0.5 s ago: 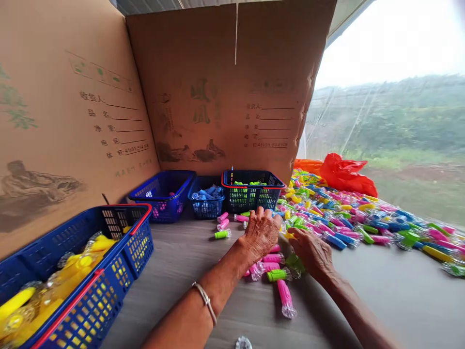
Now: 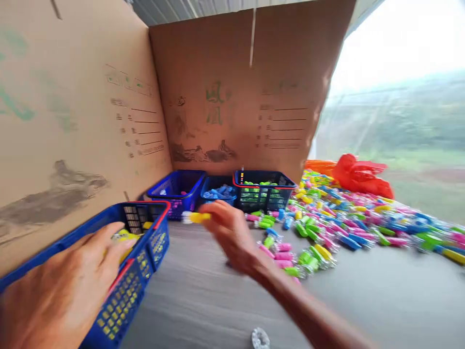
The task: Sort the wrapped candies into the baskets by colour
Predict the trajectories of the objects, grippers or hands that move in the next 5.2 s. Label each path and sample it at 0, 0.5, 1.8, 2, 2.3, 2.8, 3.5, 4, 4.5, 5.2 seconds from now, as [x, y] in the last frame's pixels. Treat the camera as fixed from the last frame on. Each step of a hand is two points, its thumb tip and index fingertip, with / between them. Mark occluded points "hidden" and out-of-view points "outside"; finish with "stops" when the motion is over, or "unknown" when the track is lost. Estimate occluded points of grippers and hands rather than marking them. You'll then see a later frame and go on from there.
green wrapped candy: [233, 230] [233, 230] [233, 230] [233, 230] [233, 230] [234, 234] [234, 235] [244, 182] hidden hidden
green wrapped candy: hidden hidden hidden hidden [266, 240] [265, 211] [265, 175] hidden hidden hidden
green wrapped candy: hidden hidden hidden hidden hidden [260, 222] [260, 222] [257, 221] [263, 221] [268, 161]
right hand: [202, 218]/[192, 217] [309, 230]/[301, 227] unknown

